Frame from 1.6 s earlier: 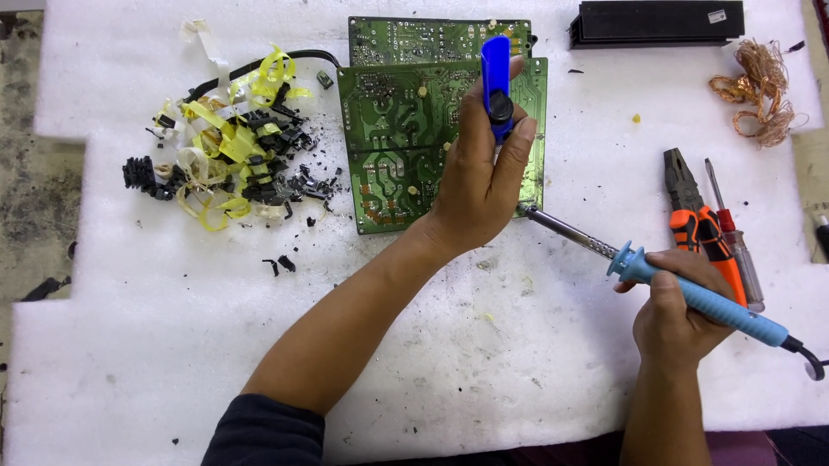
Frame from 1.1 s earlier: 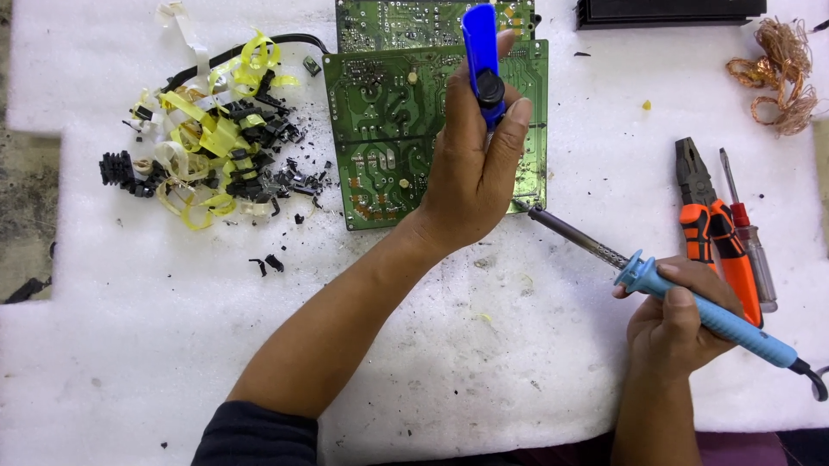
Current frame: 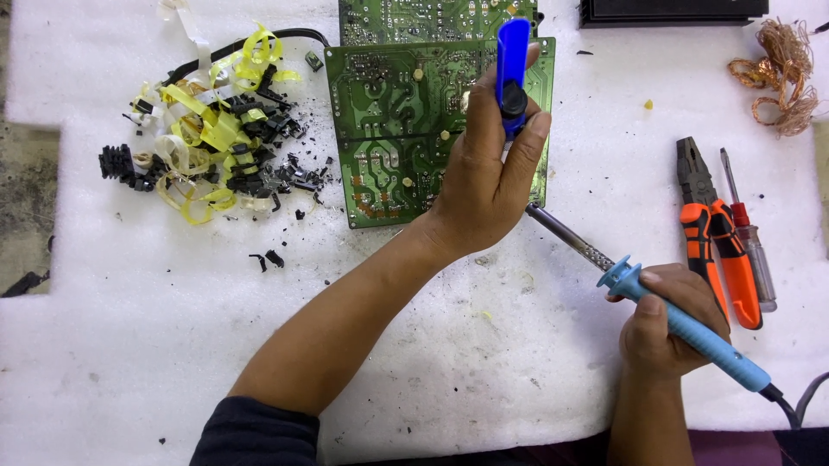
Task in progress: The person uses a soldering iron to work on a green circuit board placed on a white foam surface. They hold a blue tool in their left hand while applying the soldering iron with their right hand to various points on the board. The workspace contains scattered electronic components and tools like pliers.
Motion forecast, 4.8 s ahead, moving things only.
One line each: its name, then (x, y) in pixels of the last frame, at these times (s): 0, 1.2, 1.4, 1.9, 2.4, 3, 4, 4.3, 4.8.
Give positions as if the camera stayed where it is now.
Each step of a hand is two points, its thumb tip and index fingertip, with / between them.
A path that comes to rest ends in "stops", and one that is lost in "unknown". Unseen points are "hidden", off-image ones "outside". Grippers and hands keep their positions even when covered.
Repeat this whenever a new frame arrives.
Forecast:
light blue soldering iron: (637, 289) (629, 292) (618, 297) (631, 291) (635, 292) (743, 217) (664, 115) stops
blue and silver desoldering pump: (512, 101) (497, 107) (498, 108) (504, 104) (507, 106) (508, 113) (517, 117) (515, 116) (525, 117)
left hand: (540, 122)/(526, 53) (527, 123)/(521, 63) (525, 121)/(520, 63) (531, 123)/(525, 59) (532, 124)/(525, 60) (534, 130)/(527, 68) (546, 129)/(537, 72) (544, 129)/(538, 69) (555, 128)/(547, 67)
right hand: (650, 292)/(647, 277) (636, 296)/(641, 283) (625, 307)/(629, 293) (647, 301)/(644, 286) (651, 301)/(647, 285) (806, 193)/(763, 216) (693, 67)/(674, 101) stops

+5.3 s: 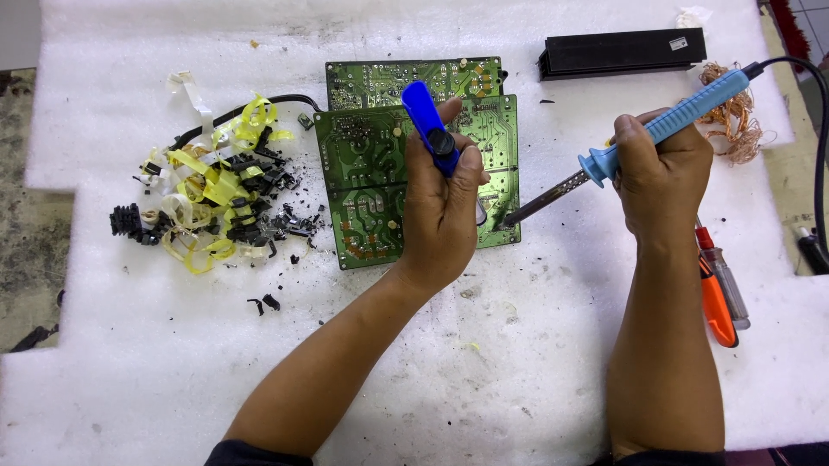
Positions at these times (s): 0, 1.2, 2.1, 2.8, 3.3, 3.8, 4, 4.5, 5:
light blue soldering iron: (615, 157) (614, 162) (613, 157) (620, 162) (686, 151) (636, 158) (628, 158) (622, 160) (619, 163)
blue and silver desoldering pump: (443, 146) (453, 157) (454, 160) (463, 169) (462, 167) (435, 144) (428, 158) (446, 181) (448, 180)
left hand: (468, 156)/(454, 109) (483, 167)/(473, 126) (485, 170)/(476, 129) (492, 180)/(486, 139) (495, 196)/(509, 175) (448, 155)/(440, 116) (436, 160)/(449, 136) (464, 185)/(484, 175) (470, 185)/(483, 177)
right hand: (622, 120)/(618, 139) (621, 127)/(618, 140) (620, 121)/(621, 146) (629, 126)/(618, 148) (723, 108)/(695, 140) (656, 116)/(639, 143) (648, 115)/(630, 144) (641, 118)/(626, 144) (635, 122)/(625, 144)

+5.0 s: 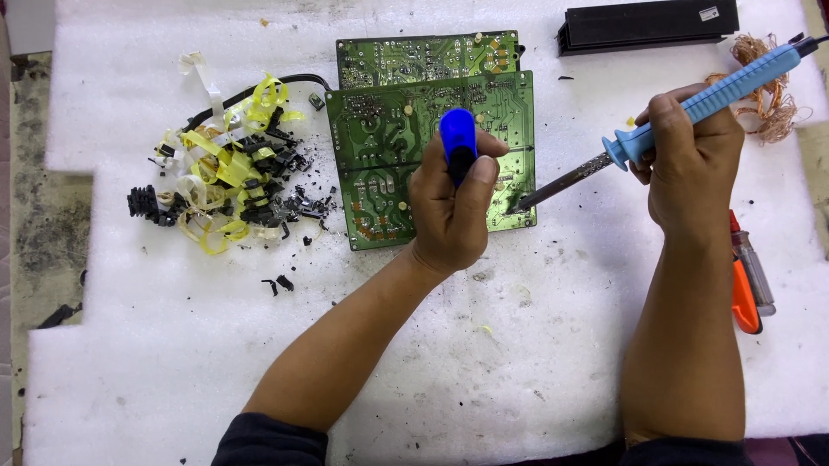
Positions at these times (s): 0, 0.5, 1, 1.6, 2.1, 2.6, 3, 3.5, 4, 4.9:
blue and silver desoldering pump: (461, 158) (462, 160) (426, 89) (432, 134) (446, 133) (401, 166) (401, 166) (401, 166) (432, 149) (454, 137)
left hand: (484, 162)/(497, 154) (495, 166)/(494, 146) (438, 103)/(425, 62) (449, 136)/(410, 82) (518, 165)/(451, 134) (722, 423)/(706, 440) (775, 423)/(775, 429) (744, 421)/(717, 440) (424, 172)/(418, 136) (480, 143)/(473, 102)
right hand: (660, 96)/(648, 121) (662, 94)/(647, 117) (650, 100)/(639, 123) (642, 97)/(640, 119) (641, 101)/(639, 120) (640, 99)/(639, 115) (645, 97)/(643, 115) (649, 98)/(646, 115) (658, 96)/(651, 122) (647, 96)/(640, 121)

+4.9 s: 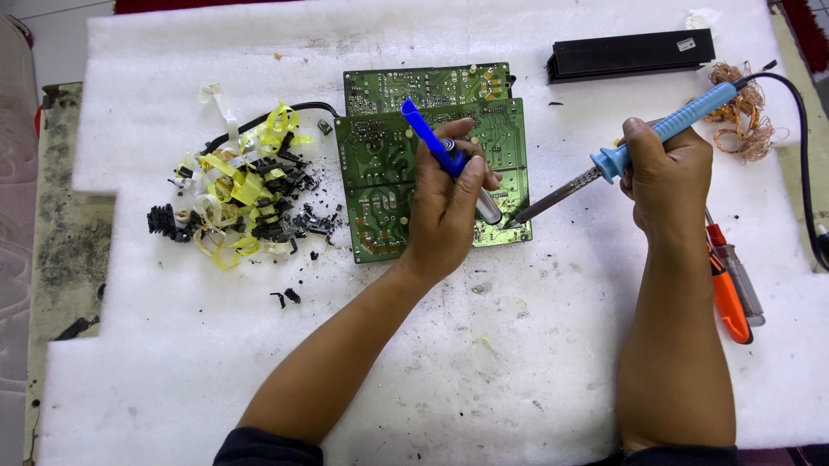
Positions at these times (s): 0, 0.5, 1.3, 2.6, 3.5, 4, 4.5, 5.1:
light blue soldering iron: (624, 155) (624, 160) (629, 162) (642, 158) (634, 172) (629, 181) (629, 181) (626, 167)
blue and silver desoldering pump: (452, 159) (446, 170) (454, 175) (386, 143) (438, 170) (454, 169) (442, 165) (446, 168)
left hand: (476, 164)/(469, 128) (479, 162)/(476, 152) (480, 164)/(480, 145) (399, 142)/(414, 108) (466, 176)/(470, 161) (484, 173)/(481, 142) (474, 164)/(465, 129) (481, 167)/(469, 133)
right hand: (631, 120)/(626, 144) (631, 124)/(628, 142) (637, 130)/(633, 148) (661, 119)/(645, 141) (639, 147)/(634, 158) (628, 159)/(629, 165) (630, 158)/(631, 166) (632, 137)/(628, 156)

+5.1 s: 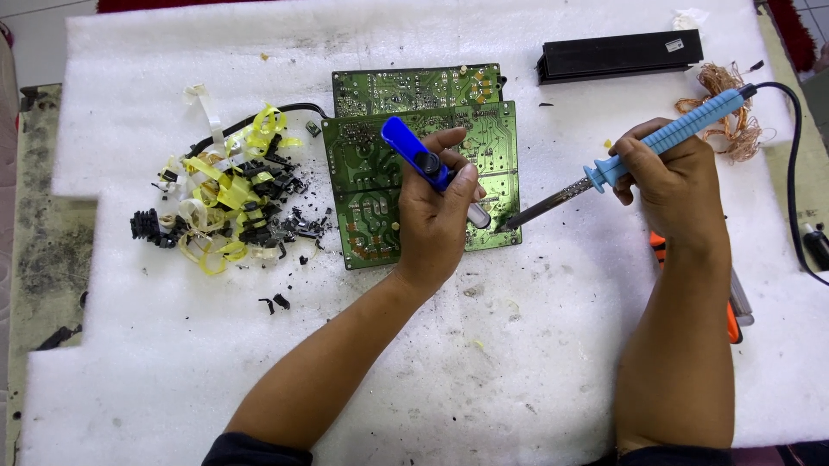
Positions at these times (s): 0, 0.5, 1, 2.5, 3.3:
light blue soldering iron: (615, 168) (608, 160) (637, 155) (619, 160) (620, 172)
blue and silver desoldering pump: (435, 172) (440, 173) (447, 179) (445, 184) (452, 183)
left hand: (470, 170)/(458, 136) (475, 173)/(468, 138) (481, 179)/(476, 149) (460, 187)/(486, 175) (486, 191)/(485, 168)
right hand: (621, 139)/(617, 157) (614, 128)/(607, 151) (647, 120)/(633, 151) (628, 126)/(618, 152) (623, 145)/(620, 157)

